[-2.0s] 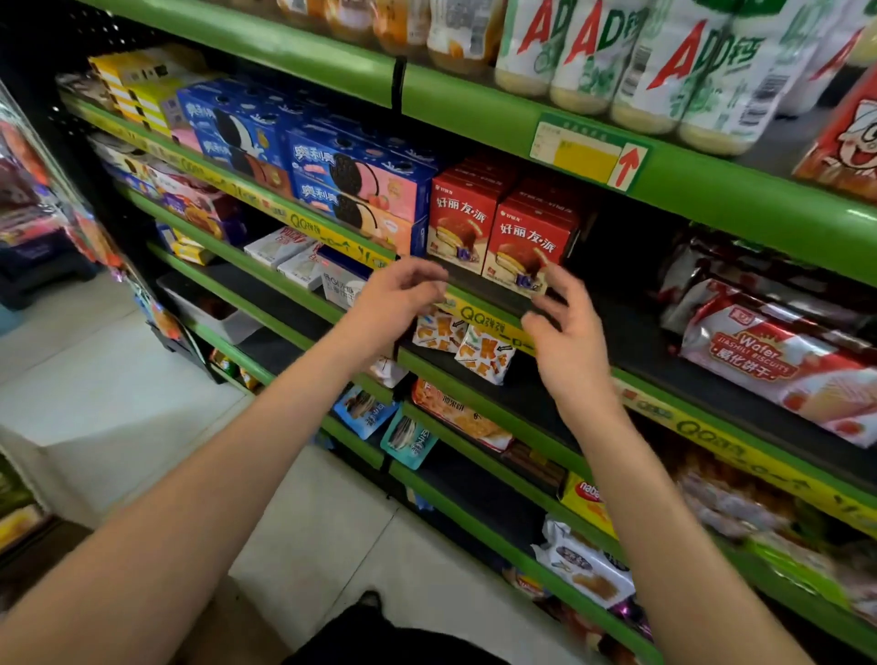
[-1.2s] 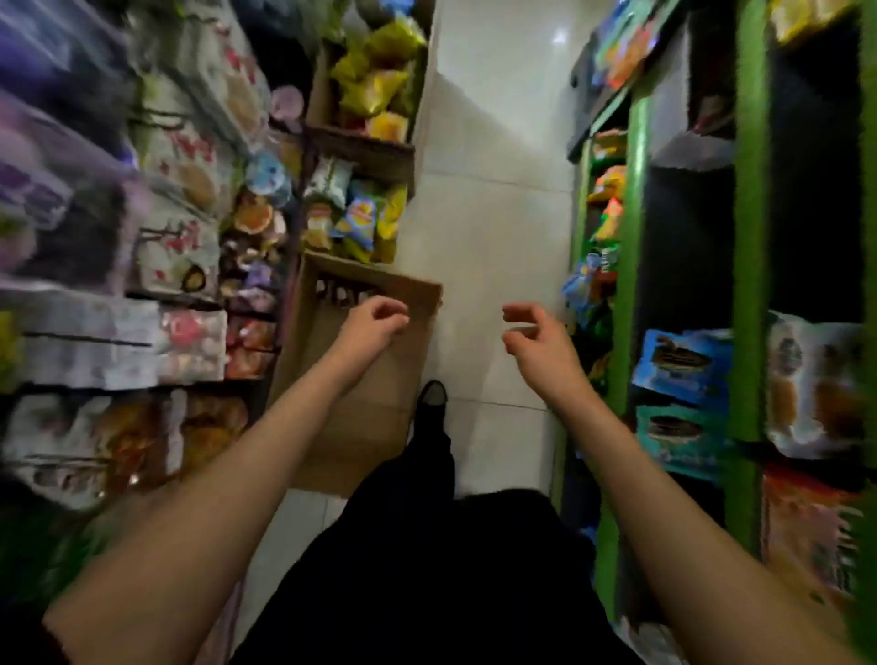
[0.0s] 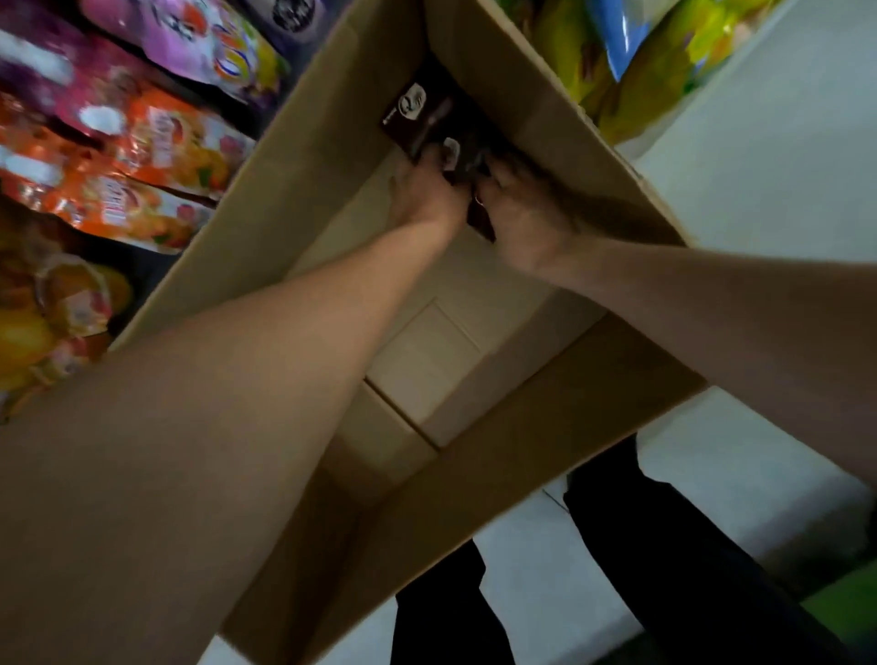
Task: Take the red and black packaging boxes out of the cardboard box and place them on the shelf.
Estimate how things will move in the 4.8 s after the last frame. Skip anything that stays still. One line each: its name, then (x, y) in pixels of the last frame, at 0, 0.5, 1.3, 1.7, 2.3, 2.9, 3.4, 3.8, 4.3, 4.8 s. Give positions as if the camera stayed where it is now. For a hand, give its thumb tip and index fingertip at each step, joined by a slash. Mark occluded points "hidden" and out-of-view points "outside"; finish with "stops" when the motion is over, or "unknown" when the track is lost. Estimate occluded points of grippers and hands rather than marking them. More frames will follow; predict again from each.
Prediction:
dark brown Q cake box: (460, 154) (432, 217) hidden hidden hidden hidden hidden hidden hidden hidden
dark brown Q cake box: (485, 208) (504, 282) hidden hidden hidden hidden hidden hidden hidden hidden
left hand: (467, 172)/(441, 149) (426, 236)/(393, 190) unknown
right hand: (497, 224)/(478, 169) (507, 310)/(507, 242) unknown

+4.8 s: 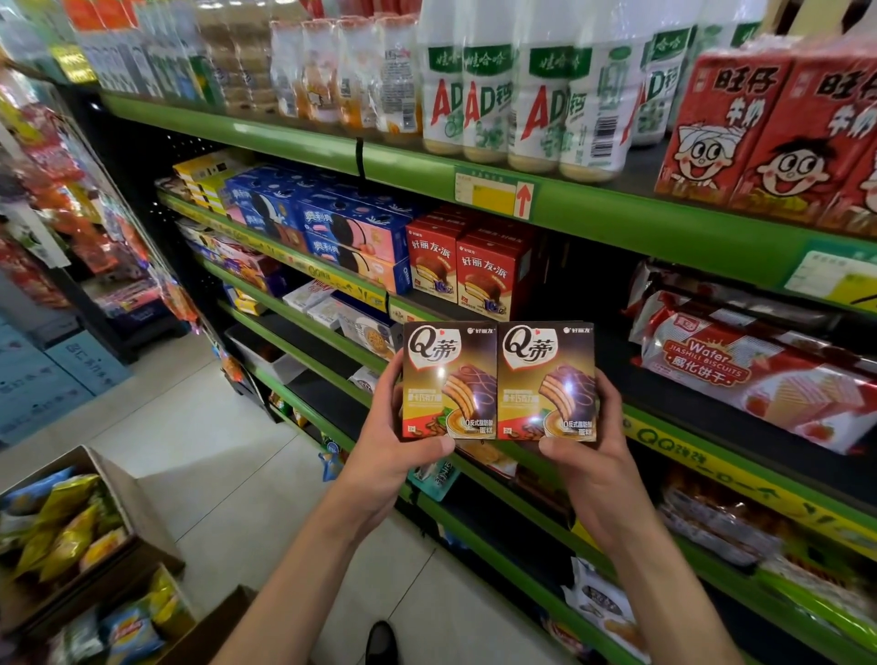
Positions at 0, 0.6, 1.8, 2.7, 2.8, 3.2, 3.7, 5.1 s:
dark brown Q cake box: (449, 381) (452, 381) (466, 387) (547, 307) (544, 307) (555, 301) (570, 264) (514, 275)
dark brown Q cake box: (545, 381) (546, 384) (548, 364) (612, 286) (610, 282) (596, 266) hidden hidden
left hand: (465, 448)/(419, 354) (468, 445)/(422, 355) (457, 384)/(460, 369) (529, 302)/(520, 290) (529, 305)/(510, 276) (549, 334)/(550, 290) (553, 322)/(570, 272) (336, 401)/(333, 384)
right hand: (530, 458)/(574, 370) (530, 457)/(574, 373) (520, 419)/(560, 346) (588, 317)/(625, 281) (591, 316)/(627, 278) (561, 346)/(600, 283) (595, 291)/(596, 283) (387, 386)/(377, 352)

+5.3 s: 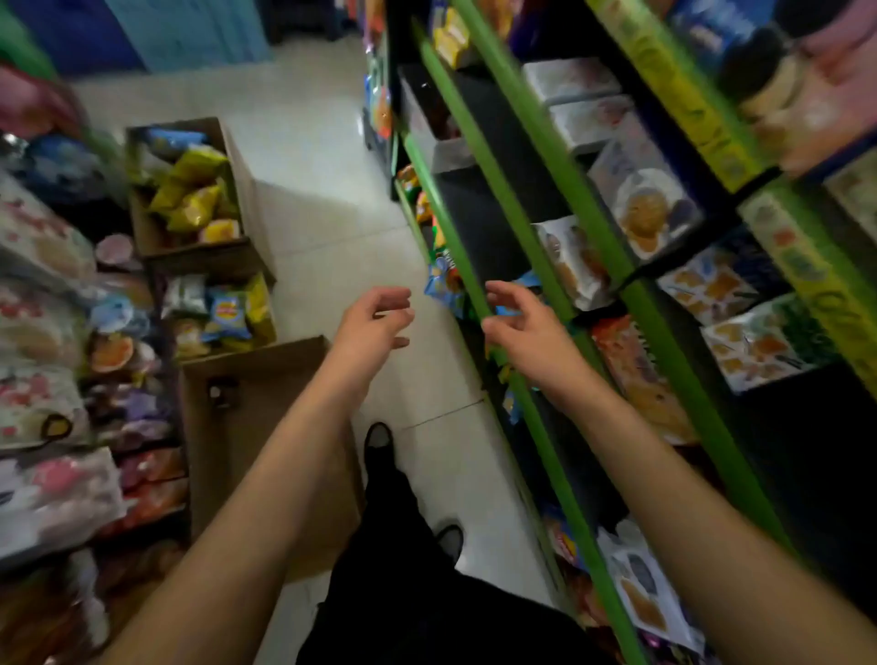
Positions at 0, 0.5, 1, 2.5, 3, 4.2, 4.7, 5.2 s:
dark brown Q cake box: (222, 394) (222, 394) (222, 394) (243, 278) (352, 201) outside outside outside
left hand: (406, 315)/(413, 297) (228, 374)/(227, 370) (243, 398)/(233, 405) (195, 271)/(205, 240) (299, 166)/(314, 145) outside outside outside
right hand: (485, 324)/(483, 286) (275, 347)/(270, 339) (275, 378)/(268, 375) (254, 305)/(248, 256) (359, 221)/(380, 191) outside outside outside

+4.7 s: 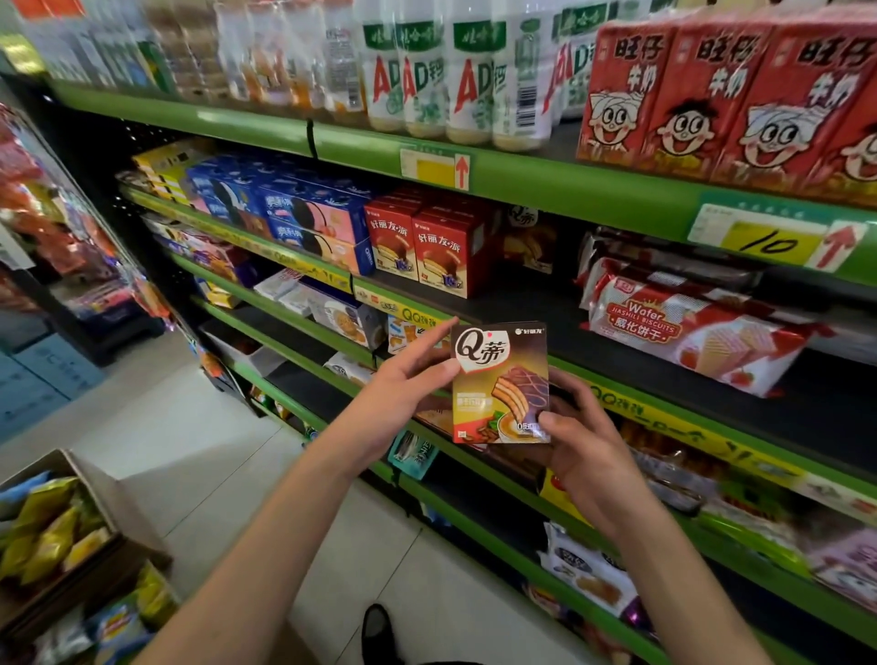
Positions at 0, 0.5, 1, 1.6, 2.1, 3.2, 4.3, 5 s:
dark brown Q cake box: (500, 383) (489, 370) (486, 370) (483, 371) (485, 371) (513, 261) (514, 246) (475, 250)
left hand: (462, 359)/(462, 317) (453, 346)/(453, 307) (450, 347)/(452, 309) (446, 348)/(448, 311) (448, 348)/(451, 312) (499, 280)/(492, 252) (515, 285)/(515, 260) (303, 384)/(316, 378)
right hand: (529, 413)/(531, 372) (521, 404)/(524, 363) (518, 402)/(519, 362) (522, 396)/(519, 362) (522, 397)/(519, 363) (526, 286)/(561, 247) (533, 287)/(549, 260) (358, 359)/(350, 341)

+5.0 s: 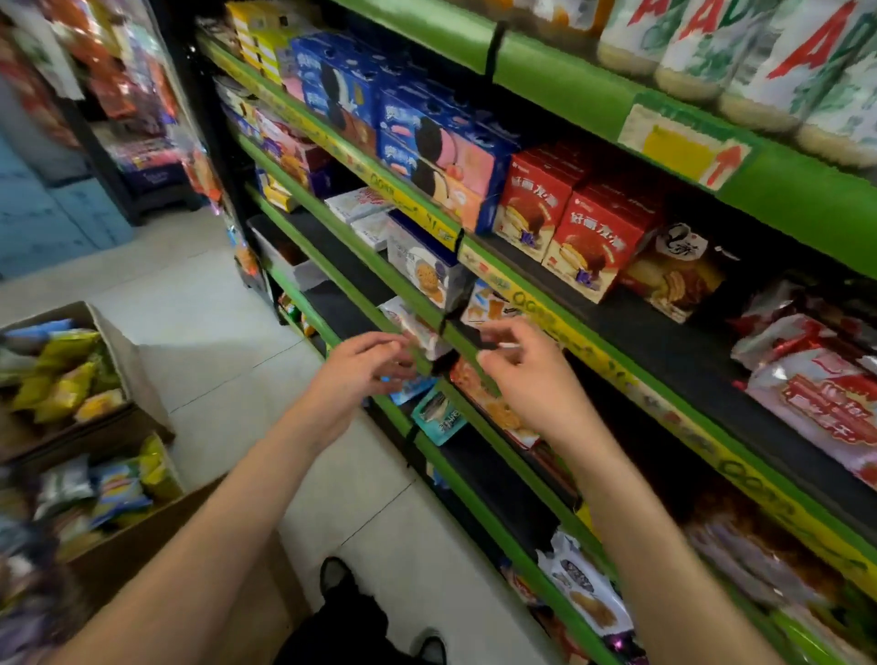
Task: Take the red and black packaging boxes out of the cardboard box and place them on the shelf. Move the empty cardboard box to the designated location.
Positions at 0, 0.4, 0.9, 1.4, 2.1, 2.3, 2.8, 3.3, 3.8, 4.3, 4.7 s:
large open cardboard box: (206, 596) (206, 596) (206, 596) (206, 596) (200, 629) (201, 624) (164, 642) outside outside outside outside
left hand: (395, 348)/(412, 346) (120, 446)/(129, 441) outside outside outside outside outside outside outside outside outside
right hand: (477, 347)/(472, 322) (192, 410)/(182, 405) (90, 551)/(90, 552) (155, 522)/(158, 517) (167, 522)/(181, 507) (161, 514)/(176, 496) (85, 503)/(101, 488) outside outside outside unknown

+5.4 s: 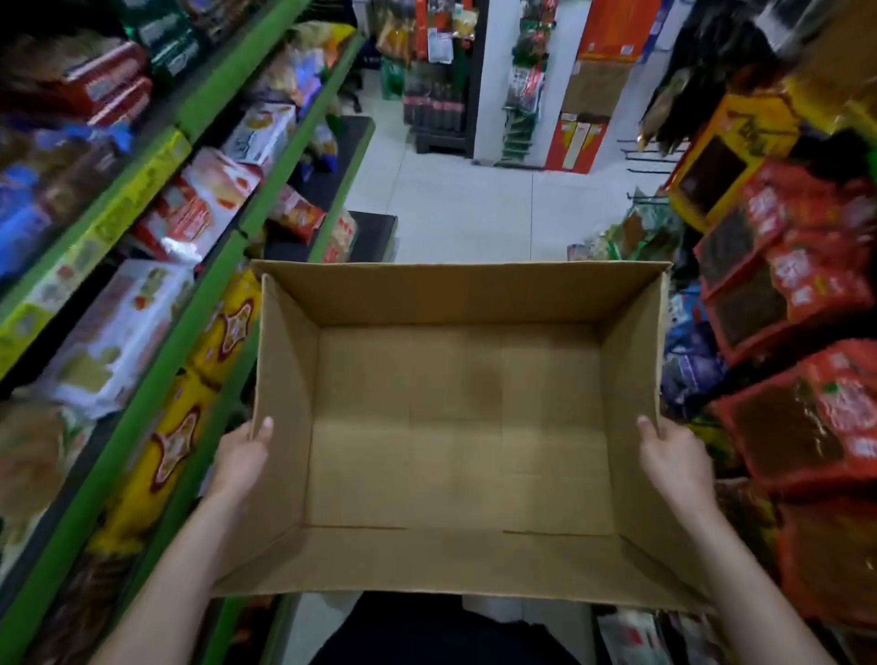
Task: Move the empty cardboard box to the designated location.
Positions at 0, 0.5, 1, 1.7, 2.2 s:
large open cardboard box: (459, 429) (490, 224) (489, 118) (471, 65) (452, 105)
left hand: (270, 421)/(263, 427) (355, 202)/(353, 213) (384, 103)/(382, 115) (395, 56)/(392, 68) (390, 99)/(389, 106)
right hand: (645, 418)/(647, 428) (620, 219)/(617, 237) (591, 101)/(592, 117) (540, 55)/(540, 67) (508, 102)/(507, 109)

